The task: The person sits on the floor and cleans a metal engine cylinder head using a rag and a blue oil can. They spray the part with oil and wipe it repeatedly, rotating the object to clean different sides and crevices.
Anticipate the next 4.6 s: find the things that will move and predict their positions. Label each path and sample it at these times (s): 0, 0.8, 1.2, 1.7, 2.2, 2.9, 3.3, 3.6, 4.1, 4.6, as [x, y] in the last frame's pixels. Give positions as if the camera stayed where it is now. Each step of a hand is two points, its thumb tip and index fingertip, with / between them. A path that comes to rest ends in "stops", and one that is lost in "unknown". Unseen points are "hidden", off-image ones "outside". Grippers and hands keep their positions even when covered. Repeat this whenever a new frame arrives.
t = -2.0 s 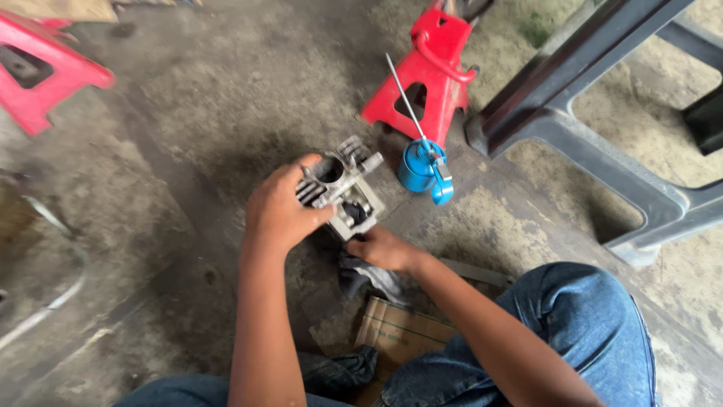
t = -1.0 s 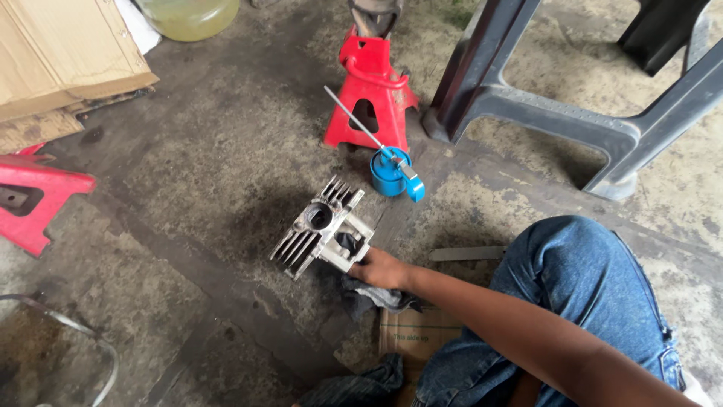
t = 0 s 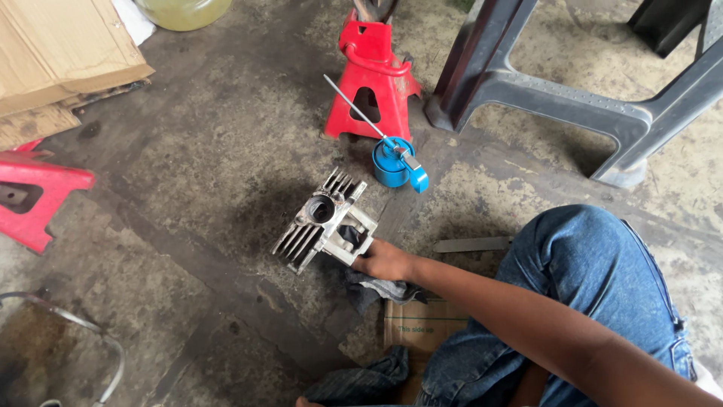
silver metal engine cylinder head: [327, 222] [322, 214] [323, 208] [306, 239] [302, 228] [336, 242] [344, 240] stops
dark grey rag: [381, 288] [374, 288] [382, 280] [381, 253] [383, 263] [376, 241] [402, 271] [379, 246] [388, 231] [388, 240]
left hand: [289, 304]/[231, 216] [323, 227]/[283, 223] [322, 224]/[285, 222] [277, 242]/[282, 250] [270, 240]/[280, 250] [343, 272]/[358, 288] [292, 234]/[280, 225] [297, 239]/[293, 225] stops
right hand: [352, 263]/[346, 245] [355, 267]/[344, 250] [356, 264]/[349, 246] [370, 254]/[352, 245] [364, 273]/[369, 262] [375, 261]/[385, 252] [382, 267]/[386, 257] [384, 270]/[392, 263] [394, 258]/[401, 247] [389, 257]/[400, 247]

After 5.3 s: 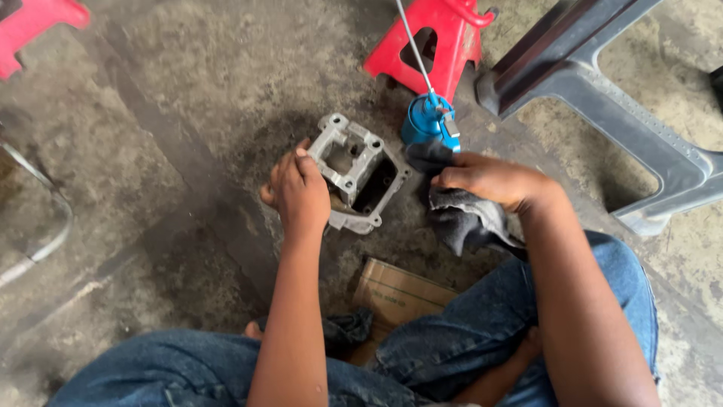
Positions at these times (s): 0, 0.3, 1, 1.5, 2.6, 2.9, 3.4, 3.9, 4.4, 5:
dark grey rag: [458, 203] [420, 218] [419, 216] [392, 184] [389, 194] [390, 191] [467, 164] [468, 147] [405, 176] [394, 170]
right hand: [435, 186]/[429, 194] [402, 210]/[410, 204] [401, 206]/[408, 202] [399, 210]/[411, 202] [390, 221]/[401, 209] [388, 215]/[401, 206] [468, 138]/[455, 142] [472, 138]/[488, 141] [389, 214]/[379, 202] [384, 196]/[377, 192]

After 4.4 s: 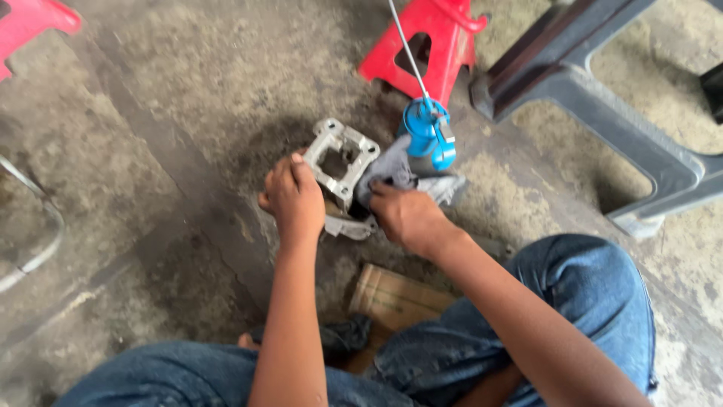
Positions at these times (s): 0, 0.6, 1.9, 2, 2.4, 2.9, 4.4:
silver metal engine cylinder head: [343, 175] [340, 170] [334, 169] [333, 169] [336, 171] [327, 154] [322, 166]
dark grey rag: [401, 179] [390, 172] [402, 206] [403, 198] [381, 199] [392, 122] [375, 186]
left hand: [296, 158]/[307, 151] [296, 157]/[301, 141] [290, 161]/[305, 154] [290, 162]/[305, 153] [291, 163]/[300, 152] [295, 178]/[259, 152] [292, 159]/[280, 154]
right hand: [385, 217]/[375, 205] [380, 199]/[373, 194] [409, 198]/[404, 199] [423, 187]/[420, 189] [384, 204]/[391, 200] [424, 119]/[421, 122] [384, 226]/[390, 228]

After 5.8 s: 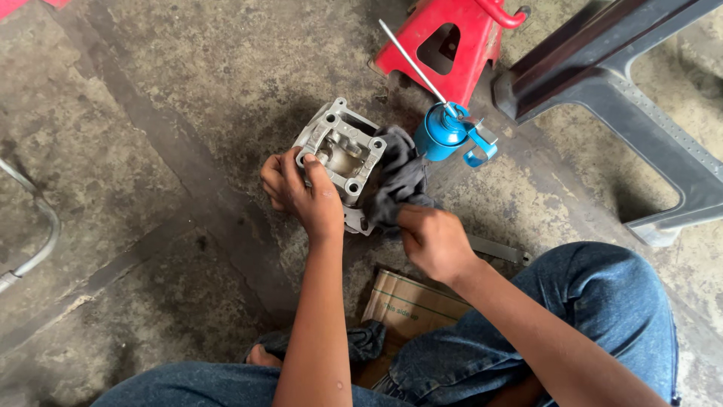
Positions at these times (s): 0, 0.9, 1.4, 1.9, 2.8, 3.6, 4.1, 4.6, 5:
silver metal engine cylinder head: [339, 162] [337, 159] [346, 162] [343, 160] [346, 166] [327, 222] [292, 214] [300, 220] [297, 218]
dark grey rag: [399, 183] [396, 176] [402, 187] [406, 166] [410, 188] [393, 215] [338, 183] [374, 226] [371, 221]
left hand: [309, 159]/[304, 155] [307, 156]/[298, 149] [311, 154]/[302, 142] [309, 153]/[303, 144] [309, 157]/[297, 146] [279, 191]/[265, 188] [247, 191]/[256, 172] [258, 189]/[258, 175] [257, 187]/[262, 172]
right hand: [406, 233]/[402, 228] [385, 228]/[386, 221] [400, 245]/[394, 236] [392, 198]/[402, 198] [400, 238]/[394, 225] [382, 273]/[381, 265] [330, 251]/[328, 230] [323, 237]/[309, 214] [337, 235]/[318, 206]

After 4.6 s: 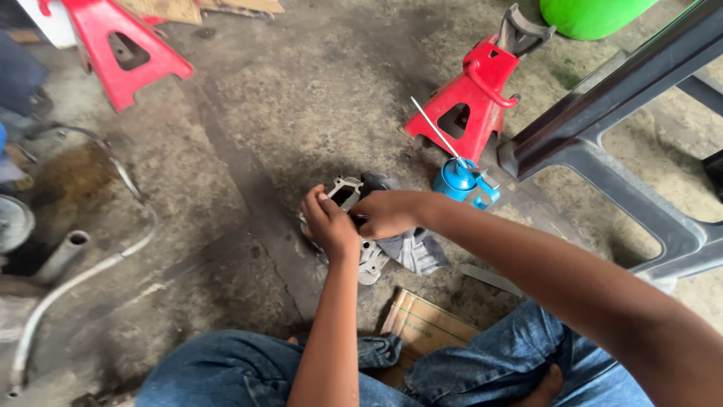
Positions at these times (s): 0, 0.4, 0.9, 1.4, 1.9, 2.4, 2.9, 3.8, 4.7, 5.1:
silver metal engine cylinder head: [347, 224] [345, 223] [346, 221] [340, 223] [341, 221] [354, 202] [366, 206] stops
dark grey rag: [404, 232] [402, 230] [401, 228] [391, 237] [387, 224] [419, 196] [429, 222] [406, 250] [409, 241] [405, 239]
left hand: [321, 196]/[320, 188] [321, 194]/[323, 186] [325, 200]/[316, 184] [322, 198]/[316, 183] [322, 195]/[319, 179] [323, 185]/[315, 170] [324, 183]/[316, 165] [325, 184]/[314, 165] [322, 184]/[318, 170] [320, 179]/[320, 166]
right hand: [365, 235]/[354, 221] [376, 236]/[360, 217] [384, 229]/[360, 223] [379, 219]/[355, 208] [390, 214]/[377, 210] [444, 246]/[443, 218] [392, 254]/[402, 248] [400, 306]/[403, 294] [403, 278]/[395, 265] [399, 277]/[390, 272]

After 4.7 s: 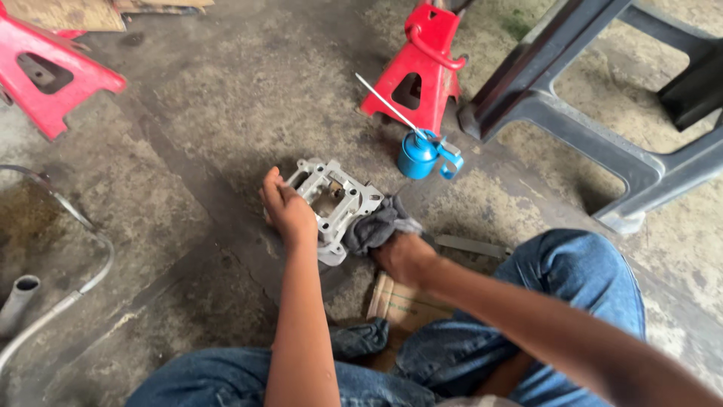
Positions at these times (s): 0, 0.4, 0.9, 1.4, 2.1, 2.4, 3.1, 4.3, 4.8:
silver metal engine cylinder head: [329, 207] [324, 204] [322, 204] [319, 205] [328, 189] stops
dark grey rag: [382, 226] [377, 225] [380, 225] [382, 223] [437, 205] [456, 207] [444, 204] [394, 158] [459, 173]
left hand: [283, 183]/[277, 169] [279, 177]/[277, 165] [281, 179]/[278, 168] [280, 180]/[278, 169] [280, 175]/[261, 160] [278, 127]/[335, 100] [455, 188]/[458, 189] [389, 130]/[405, 143] [470, 176]/[470, 178]
right hand: [381, 264]/[372, 251] [376, 264]/[367, 260] [372, 276]/[375, 274] [382, 273]/[380, 261] [484, 163]/[478, 165] [490, 155]/[474, 161] [510, 169]/[449, 156] [553, 140]/[466, 119] [550, 135]/[504, 104]

